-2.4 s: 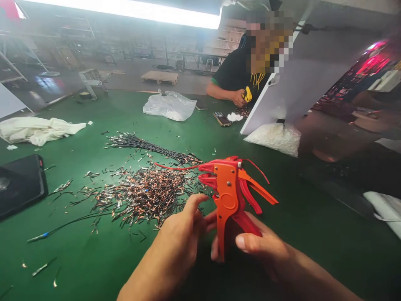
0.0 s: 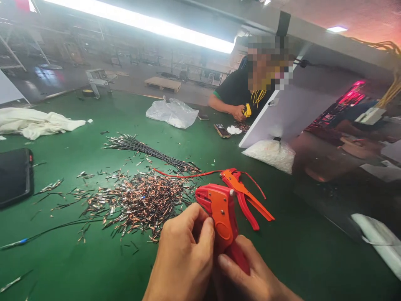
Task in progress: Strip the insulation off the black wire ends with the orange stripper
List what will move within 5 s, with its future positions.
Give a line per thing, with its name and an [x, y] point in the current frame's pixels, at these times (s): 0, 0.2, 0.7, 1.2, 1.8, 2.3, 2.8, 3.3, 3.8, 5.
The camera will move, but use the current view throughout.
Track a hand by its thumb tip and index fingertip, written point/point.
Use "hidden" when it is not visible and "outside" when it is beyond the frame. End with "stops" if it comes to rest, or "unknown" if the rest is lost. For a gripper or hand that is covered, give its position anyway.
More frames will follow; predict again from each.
orange and red wire stripper: [224, 226] [220, 226] [222, 224] [230, 221] [225, 236] [222, 229] [220, 226] [233, 223] [248, 210] [221, 210]
left hand: [212, 217]/[212, 238] [211, 217]/[210, 237] [207, 222]/[209, 239] [200, 222]/[204, 237] [215, 222]/[208, 238] [213, 227]/[209, 245] [196, 223]/[199, 243] [193, 222]/[203, 230] [191, 220]/[195, 240] [244, 268]/[235, 278]
right hand: [218, 259]/[215, 263] [218, 252]/[210, 263] [228, 263]/[212, 274] [244, 271]/[211, 256] [220, 278]/[206, 273] [223, 267]/[203, 267] [236, 293]/[205, 257] [249, 295]/[210, 256] [253, 256]/[219, 215] [206, 254]/[212, 211]

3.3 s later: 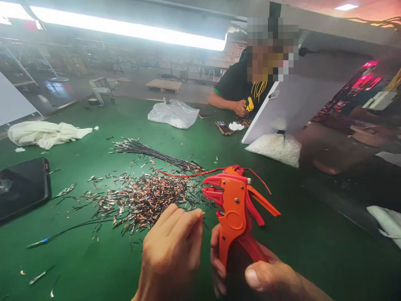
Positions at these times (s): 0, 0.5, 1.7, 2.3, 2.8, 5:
orange and red wire stripper: [234, 219] [249, 205] [223, 207] [214, 229] [230, 260] [233, 292]
short black wire piece: [204, 219] hidden hidden hidden [208, 252] hidden
left hand: [195, 219]/[205, 227] [194, 218]/[199, 236] [244, 261]/[237, 272] [207, 266]/[206, 281] [207, 270]/[206, 255] [191, 271]/[204, 297]
right hand: [251, 287]/[213, 251] [254, 251]/[221, 212] [210, 249]/[214, 208] [218, 285]/[195, 288] outside outside

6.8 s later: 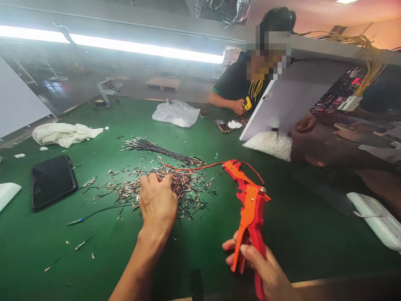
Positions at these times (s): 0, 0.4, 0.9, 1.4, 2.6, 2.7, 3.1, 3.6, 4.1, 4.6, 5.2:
orange and red wire stripper: [252, 219] [273, 171] [259, 170] [251, 174] [225, 198] [226, 201] [232, 190] [225, 194] [230, 202] [223, 205] [224, 209]
short black wire piece: hidden hidden hidden [225, 189] [196, 193] [197, 192] hidden hidden hidden hidden hidden
left hand: [164, 185]/[171, 178] [214, 187]/[209, 187] [219, 180]/[213, 177] [224, 184]/[223, 187] [190, 192]/[193, 208] [191, 190]/[192, 214] [221, 232]/[222, 245] [225, 246]/[217, 263] [188, 191]/[186, 214] [205, 189]/[203, 214] [207, 191]/[206, 215]
right hand: [240, 241]/[232, 241] [252, 193]/[244, 182] [242, 188]/[238, 181] [245, 202]/[237, 190] [230, 256]/[210, 230] [226, 259]/[209, 230] [229, 243]/[208, 211] [228, 247]/[206, 212] [221, 239]/[206, 223] [217, 240]/[200, 227] [212, 221]/[209, 233]

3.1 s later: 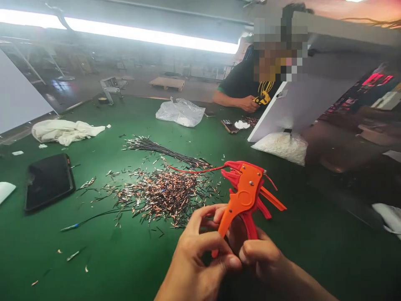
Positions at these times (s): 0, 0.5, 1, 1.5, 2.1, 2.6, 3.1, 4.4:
orange and red wire stripper: [245, 199] [237, 204] [244, 214] [237, 217] [236, 221] [247, 197] [267, 202] [246, 216]
left hand: [233, 251]/[235, 268] [243, 275]/[232, 294] [194, 200]/[192, 227] [215, 198]/[213, 228] [217, 200]/[216, 230] [217, 203]/[214, 229] [218, 217]/[224, 206] [226, 206]/[229, 229]
right hand: [243, 265]/[218, 223] [243, 271]/[215, 225] [236, 262]/[215, 239] [231, 265]/[208, 243] [223, 237]/[218, 248] [235, 229]/[224, 214] [256, 245]/[232, 213] [236, 261]/[218, 239]

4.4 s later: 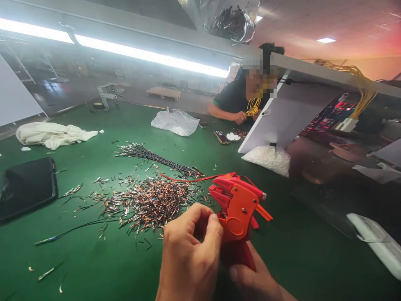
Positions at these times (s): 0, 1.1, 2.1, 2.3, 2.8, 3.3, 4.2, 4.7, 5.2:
orange and red wire stripper: [236, 226] [223, 229] [231, 208] [226, 218] [228, 218] [232, 205] [228, 225] [226, 226] [233, 205]
short black wire piece: hidden [211, 221] [205, 211] [199, 213] [205, 218] [211, 218] [214, 221] [215, 223] hidden
left hand: [217, 215]/[219, 239] [210, 216]/[200, 231] [207, 215]/[207, 231] [201, 215]/[201, 232] [204, 215]/[201, 229] [212, 220]/[210, 234] [214, 219]/[215, 236] [212, 221]/[212, 234] [193, 220]/[198, 226]
right hand: [225, 272]/[209, 250] [218, 251]/[222, 264] [223, 226]/[217, 244] [221, 230]/[218, 253] [223, 260]/[209, 250] [237, 251]/[214, 229] [220, 255]/[208, 249] [218, 245]/[218, 262] [227, 222]/[216, 226]

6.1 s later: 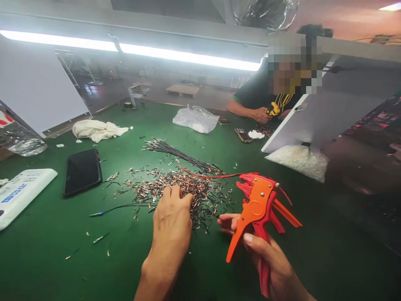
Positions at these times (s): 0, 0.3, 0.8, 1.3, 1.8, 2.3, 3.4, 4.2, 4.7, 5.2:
orange and red wire stripper: [257, 209] [258, 210] [255, 210] [261, 214] [272, 209] [265, 213] [258, 229] [255, 241] [256, 243] [254, 234]
long black wire with blue tip: [127, 206] [127, 206] [156, 203] [194, 208] [190, 203] [175, 197] [151, 205] [152, 208] [150, 213] [162, 229]
left hand: [177, 204]/[190, 202] [181, 202]/[190, 206] [196, 204]/[204, 214] [225, 204]/[221, 218] [223, 195]/[219, 205] [207, 196]/[202, 198] [206, 182]/[193, 191] [207, 184]/[195, 194] [205, 186]/[202, 200] [209, 204]/[217, 204]
right hand: [246, 232]/[234, 228] [248, 231]/[234, 228] [248, 236]/[232, 232] [251, 246]/[237, 237] [267, 259]/[249, 232] [277, 282]/[244, 242] [273, 298]/[237, 263] outside/[233, 274] [251, 290]/[239, 289] [260, 283]/[251, 287]

